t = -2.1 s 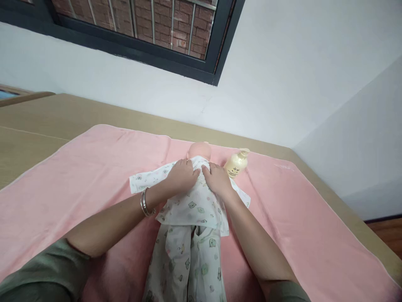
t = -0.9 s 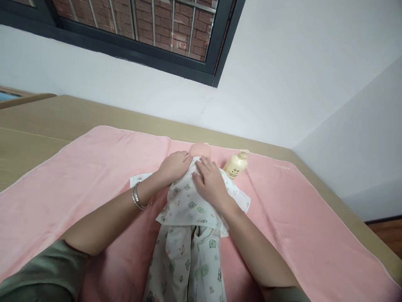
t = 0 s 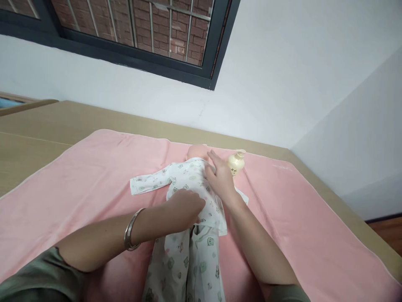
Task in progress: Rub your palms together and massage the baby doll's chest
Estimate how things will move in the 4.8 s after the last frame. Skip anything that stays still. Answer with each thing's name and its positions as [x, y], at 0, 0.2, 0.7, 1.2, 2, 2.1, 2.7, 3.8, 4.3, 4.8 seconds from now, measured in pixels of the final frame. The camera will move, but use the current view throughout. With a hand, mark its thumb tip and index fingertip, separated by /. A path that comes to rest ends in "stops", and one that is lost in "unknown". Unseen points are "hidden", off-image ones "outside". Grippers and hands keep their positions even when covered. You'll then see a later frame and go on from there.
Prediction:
left hand: [195, 220]/[192, 218] [186, 219]/[191, 222] [185, 220]/[191, 225] [201, 208]/[197, 216] [231, 152]/[240, 163] [223, 141]/[232, 150] [218, 143]/[224, 153] [210, 174]/[222, 144] [209, 210]/[218, 159] [223, 239]/[224, 180]
right hand: [207, 164]/[204, 152] [221, 158]/[218, 144] [233, 156]/[233, 137] [242, 156]/[243, 135] [253, 156]/[248, 144] unknown

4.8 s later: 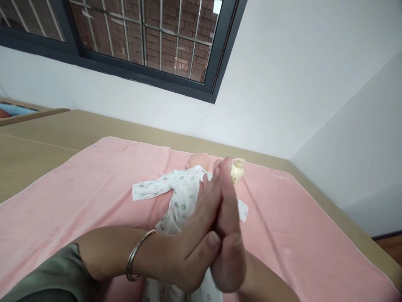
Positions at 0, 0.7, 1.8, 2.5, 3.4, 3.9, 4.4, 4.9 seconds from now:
doll's white patterned shirt: [187, 198] [191, 205] stops
left hand: [222, 237]/[224, 184] [194, 173]/[198, 168] [192, 177]/[192, 167] [196, 179]/[193, 172] [195, 172]/[192, 173] stops
right hand: [195, 224]/[229, 170] [195, 185]/[191, 168] [196, 182]/[197, 171] [201, 180]/[205, 173] [200, 182]/[203, 175] [201, 180]/[202, 173] [202, 176]/[202, 172] [200, 183]/[202, 175]

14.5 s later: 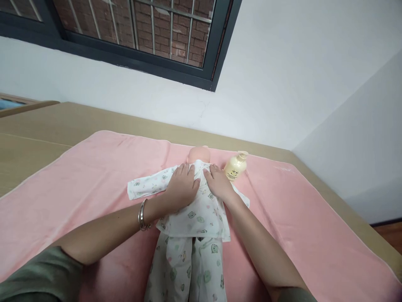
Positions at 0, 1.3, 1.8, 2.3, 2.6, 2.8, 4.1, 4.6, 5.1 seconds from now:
left hand: [196, 178]/[194, 167] [190, 173]/[192, 161] [191, 174]/[195, 167] [199, 173]/[204, 167] [223, 150]/[233, 158] [221, 142]/[230, 148] [214, 176]/[212, 149] unknown
right hand: [205, 169]/[207, 167] [204, 171]/[205, 157] [198, 174]/[196, 165] [202, 173]/[199, 161] [244, 155]/[246, 143] [241, 159]/[240, 145] [205, 218]/[210, 162] unknown

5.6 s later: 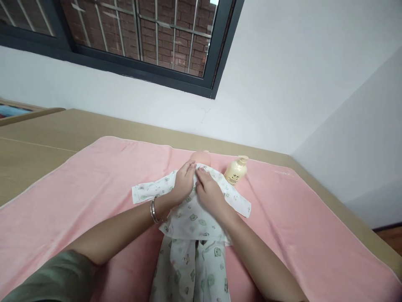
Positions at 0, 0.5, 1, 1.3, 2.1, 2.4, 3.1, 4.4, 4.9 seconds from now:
left hand: [194, 164]/[198, 161] [191, 167]/[196, 167] [194, 171]/[197, 166] [193, 175]/[196, 167] [196, 175]/[195, 173] [198, 182]/[198, 171] [199, 182]/[197, 170] [197, 179]/[196, 170] [194, 174]/[194, 169]
right hand: [200, 181]/[194, 168] [195, 185]/[193, 172] [195, 187]/[194, 173] [203, 174]/[209, 167] [201, 179]/[206, 170] [204, 174]/[203, 172] [207, 172]/[206, 167] [205, 175]/[205, 168] [200, 182]/[203, 172]

